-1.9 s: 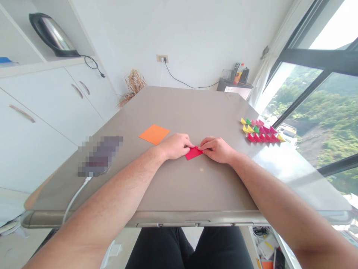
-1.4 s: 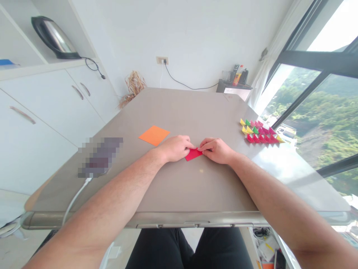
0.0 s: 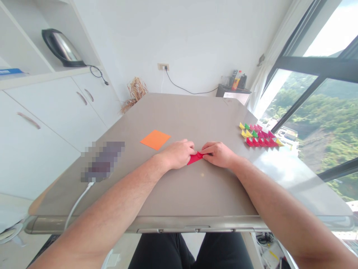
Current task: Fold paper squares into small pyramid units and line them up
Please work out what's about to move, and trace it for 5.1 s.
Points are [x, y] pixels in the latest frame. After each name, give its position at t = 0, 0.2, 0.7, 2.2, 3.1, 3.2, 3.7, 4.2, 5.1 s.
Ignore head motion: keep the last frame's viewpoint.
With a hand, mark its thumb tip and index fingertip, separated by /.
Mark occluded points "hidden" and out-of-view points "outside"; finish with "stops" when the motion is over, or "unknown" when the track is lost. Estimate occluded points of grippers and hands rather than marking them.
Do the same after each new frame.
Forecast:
red folded paper: [195, 158] [196, 158] [197, 157] [200, 160] [199, 151] [199, 150] [200, 150] [199, 150] [196, 150]
left hand: [188, 154]/[197, 158] [189, 155]/[197, 159] [189, 155]/[196, 159] [192, 156]/[196, 160] [193, 158]/[196, 160] [193, 158]/[200, 157] [193, 158]/[201, 159] [190, 157]/[200, 160] [190, 161]/[201, 160]
right hand: [206, 155]/[198, 158] [213, 155]/[201, 160] [219, 154]/[209, 160] [206, 153]/[199, 154] [205, 154]/[203, 158] [206, 152]/[206, 157] [209, 151]/[201, 154] [204, 148]/[203, 150] [203, 150]/[204, 150]

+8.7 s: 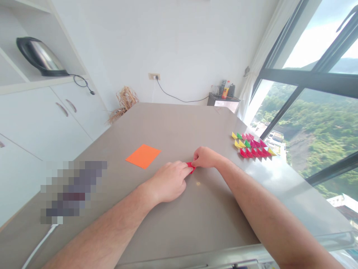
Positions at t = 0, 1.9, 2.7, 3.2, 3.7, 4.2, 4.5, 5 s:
red folded paper: [191, 167] [195, 164] [193, 167] [188, 165] [184, 155] [183, 153] [179, 153] [179, 153]
right hand: [195, 167]/[196, 166] [201, 161]/[202, 159] [193, 171]/[200, 165] [195, 169]/[195, 162] [187, 161]/[189, 157] [187, 153]/[190, 158] [189, 152]/[186, 157] [189, 154]/[185, 150]

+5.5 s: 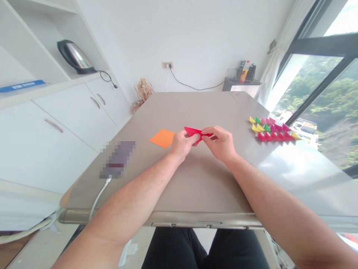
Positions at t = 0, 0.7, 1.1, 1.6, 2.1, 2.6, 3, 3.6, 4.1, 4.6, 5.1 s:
red folded paper: [196, 134] [201, 136] [203, 137] [201, 138] [202, 138] [203, 139] [203, 139] [202, 141] [206, 136] stops

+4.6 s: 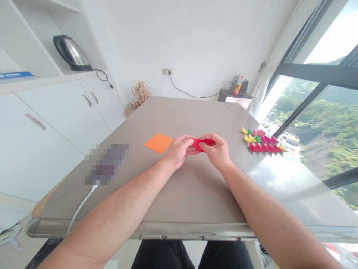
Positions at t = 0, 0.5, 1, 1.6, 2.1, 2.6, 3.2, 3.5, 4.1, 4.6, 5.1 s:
left hand: [195, 141]/[197, 141] [199, 140]/[196, 144] [198, 140]/[195, 143] [201, 145]/[198, 143] stops

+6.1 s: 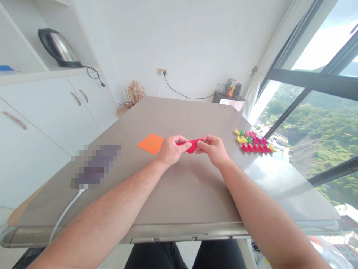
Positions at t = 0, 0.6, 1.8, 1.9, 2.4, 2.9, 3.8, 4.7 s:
red folded paper: [192, 145] [191, 145] [194, 147] [193, 147] [194, 146] [193, 148] [192, 151] [185, 137]
left hand: [192, 143]/[189, 145] [192, 143]/[189, 144] [193, 146]/[191, 147] [194, 146]/[191, 148] [193, 144]/[190, 145] [193, 145]/[191, 146] [192, 145]/[189, 148] [179, 133]/[181, 136]
right hand: [196, 142]/[199, 144] [198, 140]/[199, 144] [194, 146]/[196, 148] [194, 146]/[195, 148] [194, 144]/[196, 147] [193, 146]/[195, 149] [190, 147]/[193, 151] [202, 136]/[200, 138]

